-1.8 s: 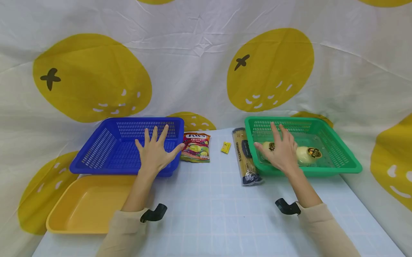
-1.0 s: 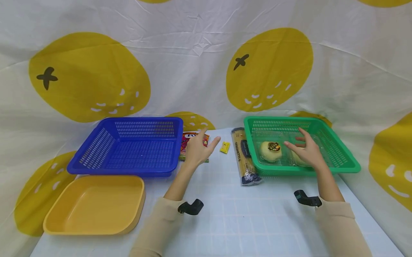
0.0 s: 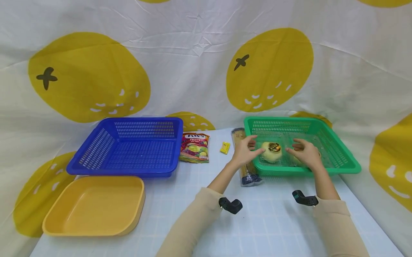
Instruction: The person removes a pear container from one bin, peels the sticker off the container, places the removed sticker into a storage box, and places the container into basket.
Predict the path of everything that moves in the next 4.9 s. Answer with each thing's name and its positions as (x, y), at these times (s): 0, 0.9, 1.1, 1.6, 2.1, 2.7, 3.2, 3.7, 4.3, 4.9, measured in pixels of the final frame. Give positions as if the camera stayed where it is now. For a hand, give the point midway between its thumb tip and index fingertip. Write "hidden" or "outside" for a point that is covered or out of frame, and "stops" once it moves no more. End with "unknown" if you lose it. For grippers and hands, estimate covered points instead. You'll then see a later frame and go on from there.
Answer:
clear plastic container with pear: (271, 151) (271, 151) (272, 151) (274, 150) (275, 149) (275, 142) (273, 140) (263, 144) (246, 154) (225, 165)
black and gold sticker: (275, 148) (275, 148) (274, 147) (277, 148) (279, 147) (283, 139) (279, 135) (267, 141) (248, 151) (228, 162)
left hand: (262, 143) (279, 145) (279, 145) (277, 146) (278, 148) (272, 140) (263, 140) (247, 148) (224, 159) (203, 171)
right hand: (291, 144) (286, 145) (287, 144) (287, 145) (289, 146) (298, 141) (297, 139) (285, 144) (267, 154) (247, 164)

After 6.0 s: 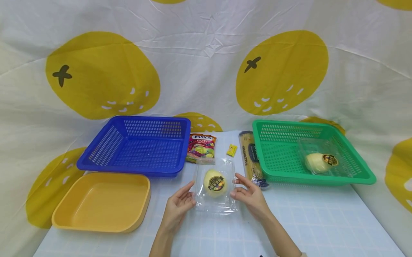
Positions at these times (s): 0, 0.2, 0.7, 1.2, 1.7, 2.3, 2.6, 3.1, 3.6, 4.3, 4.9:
left hand: (193, 194) (193, 196) (194, 199) (196, 194) (206, 181) (212, 184) (214, 185) (216, 188) (215, 187) (213, 185) (212, 184)

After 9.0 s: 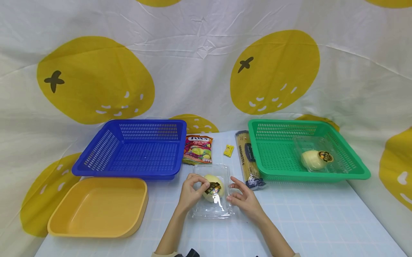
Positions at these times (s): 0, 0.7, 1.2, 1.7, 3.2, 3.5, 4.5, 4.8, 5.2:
black and gold sticker: (213, 188) (212, 188) (211, 188) (210, 188) (200, 185) (178, 191) (107, 198) (102, 200) (102, 200)
left hand: (208, 186) (207, 186) (206, 186) (205, 186) (195, 185) (173, 190) (100, 199) (93, 199) (93, 201)

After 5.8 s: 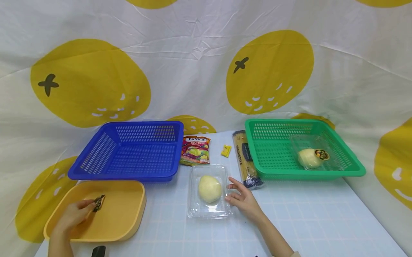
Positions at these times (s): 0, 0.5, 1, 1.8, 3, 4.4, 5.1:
clear plastic container with pear: (210, 191) (210, 191) (210, 191) (210, 191) (207, 190) (174, 153) (151, 144)
left hand: (91, 205) (89, 199) (84, 189) (164, 187) (188, 190) (151, 154) (128, 147)
right hand: (227, 190) (227, 189) (227, 189) (227, 190) (224, 189) (193, 151) (166, 142)

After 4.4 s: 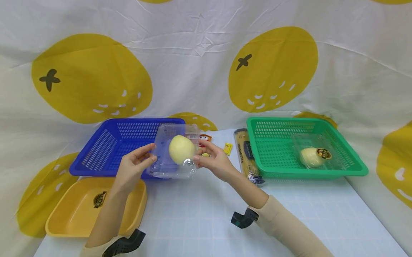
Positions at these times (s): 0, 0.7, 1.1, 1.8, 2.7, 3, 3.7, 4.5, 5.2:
clear plastic container with pear: (176, 151) (153, 141) (143, 142) (131, 146) (125, 149) stops
left hand: (153, 152) (129, 144) (119, 146) (109, 149) (102, 146) (101, 148) (98, 145) (99, 144) (100, 139)
right hand: (195, 149) (167, 139) (157, 142) (142, 148) (135, 149) (132, 152) (129, 160) (128, 158) (153, 143)

